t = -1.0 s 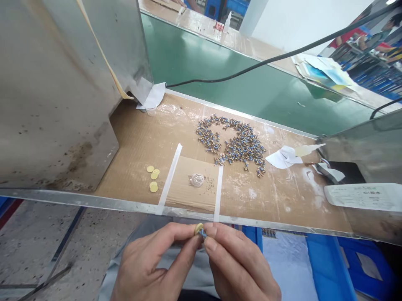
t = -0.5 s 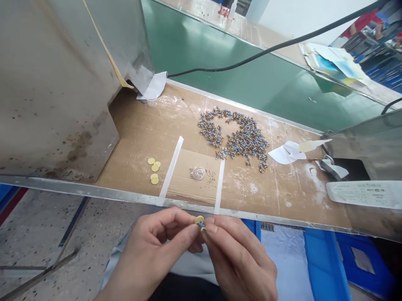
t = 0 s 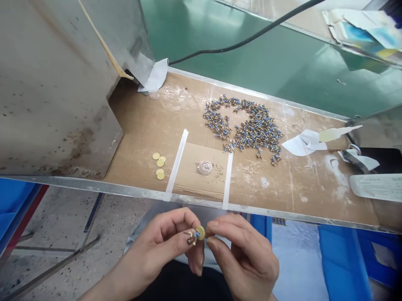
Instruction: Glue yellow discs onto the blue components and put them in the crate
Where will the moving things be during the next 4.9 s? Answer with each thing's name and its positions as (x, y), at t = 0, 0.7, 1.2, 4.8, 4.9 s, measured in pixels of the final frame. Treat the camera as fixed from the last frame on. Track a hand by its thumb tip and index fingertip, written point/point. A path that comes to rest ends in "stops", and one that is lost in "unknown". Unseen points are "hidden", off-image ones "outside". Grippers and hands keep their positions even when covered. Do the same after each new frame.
small blue and gold component: (193, 237) (199, 249) (204, 254) hidden hidden
yellow disc: (160, 176) (160, 176) (160, 176) hidden (172, 187)
right hand: (214, 234)/(209, 230) (214, 234)/(209, 232) (217, 235)/(213, 234) (261, 155)/(258, 154) (263, 156)/(258, 157)

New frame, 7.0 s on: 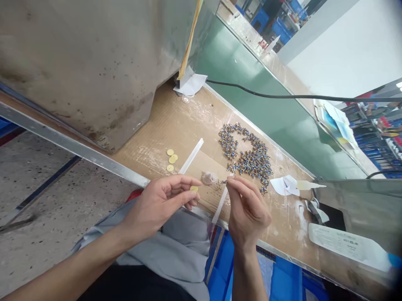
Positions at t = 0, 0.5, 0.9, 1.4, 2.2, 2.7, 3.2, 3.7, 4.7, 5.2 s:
yellow disc: (194, 190) (194, 191) (194, 191) (194, 191) (194, 191) (195, 191) (194, 192) (204, 206) (206, 208) (205, 210)
small blue and gold component: (224, 182) (215, 178) (214, 177) (221, 178) (223, 180) (223, 183) (226, 186) (211, 210) stops
left hand: (200, 192)/(200, 185) (198, 195)/(202, 188) (197, 195)/(202, 188) (198, 194)/(202, 185) (199, 193)/(201, 187) (200, 194)/(202, 186) (200, 197)/(201, 188) (206, 212)/(216, 204) stops
right hand: (231, 185)/(227, 183) (223, 182)/(217, 180) (222, 181)/(216, 178) (228, 180)/(225, 178) (228, 184)/(227, 180) (228, 188)/(227, 183) (230, 190)/(229, 186) (216, 215)/(218, 213) stops

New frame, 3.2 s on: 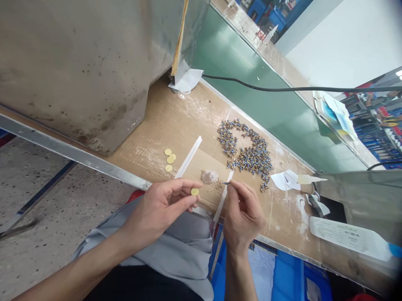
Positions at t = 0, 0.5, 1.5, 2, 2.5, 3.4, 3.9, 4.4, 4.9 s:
yellow disc: (195, 191) (205, 206) (207, 208) (206, 210) (207, 212) (208, 213) (210, 214) (211, 216) hidden
small blue and gold component: (227, 184) (213, 210) (212, 210) (212, 209) (212, 210) (211, 212) (211, 216) (212, 218) (219, 222)
left hand: (200, 196)/(201, 187) (207, 212)/(217, 203) (205, 214)/(222, 202) (207, 213)/(220, 205) (207, 212)/(219, 203) (204, 217)/(217, 201) (200, 217)/(220, 199) (204, 220)/(219, 206) (207, 229)/(225, 215)
right hand: (231, 188)/(230, 184) (218, 215)/(219, 213) (219, 215)/(218, 214) (218, 216)/(217, 214) (218, 218)/(217, 215) (219, 217)/(217, 215) (220, 219)/(216, 224) (220, 222)/(218, 227) (222, 234)/(220, 237)

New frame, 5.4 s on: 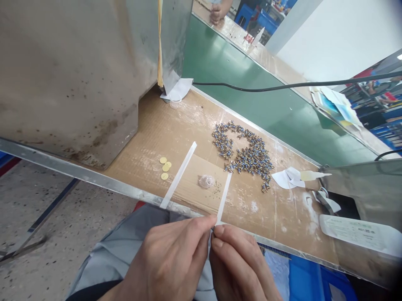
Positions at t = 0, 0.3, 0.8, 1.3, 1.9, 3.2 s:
yellow disc: hidden hidden (214, 220) (216, 227) (216, 229) (214, 236)
small blue and gold component: (212, 232) (210, 236) (214, 228) (217, 235) (216, 238) (215, 251)
left hand: (201, 231)/(221, 227) (201, 230)/(220, 228) (205, 223)/(215, 228) (206, 230)/(218, 239) (206, 233)/(219, 241) (203, 236)/(213, 249)
right hand: (215, 245)/(213, 247) (215, 245)/(210, 246) (217, 242)/(212, 242) (220, 246)/(219, 249) (221, 248)/(220, 253) (223, 235)/(220, 239)

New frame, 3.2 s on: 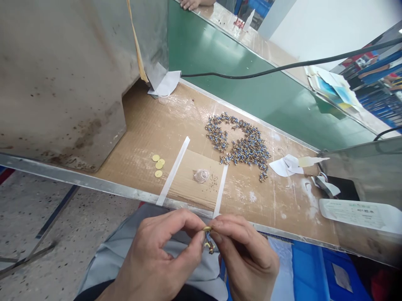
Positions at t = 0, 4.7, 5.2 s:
left hand: (197, 230)/(207, 241) (237, 259)/(232, 262) (177, 202)/(175, 203)
right hand: (217, 227)/(213, 231) (280, 235)/(274, 240) unknown

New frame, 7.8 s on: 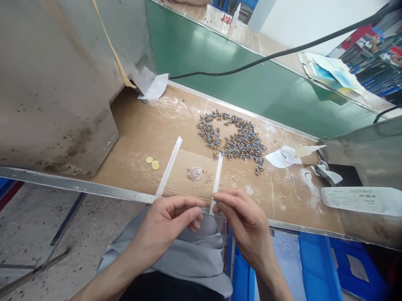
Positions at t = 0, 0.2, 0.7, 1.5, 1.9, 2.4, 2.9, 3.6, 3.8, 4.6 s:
yellow disc: hidden hidden hidden (184, 217) (185, 224) (173, 194) stops
small blue and gold component: (214, 199) (207, 213) (204, 221) (192, 218) (203, 207) (193, 173) (190, 174) (195, 172) (200, 171) (200, 168)
left hand: (202, 209)/(205, 208) (207, 216)/(208, 214) (203, 221)/(205, 221) (188, 214)/(187, 218) (186, 228)/(190, 218) (174, 194)/(178, 188) stops
right hand: (222, 204)/(213, 200) (216, 216)/(209, 217) (212, 221)/(207, 221) (196, 218)/(191, 216) (206, 208)/(203, 207) (206, 176)/(193, 175) (204, 175)/(190, 175) (206, 174)/(195, 172) (208, 171)/(201, 168) (207, 168)/(200, 165)

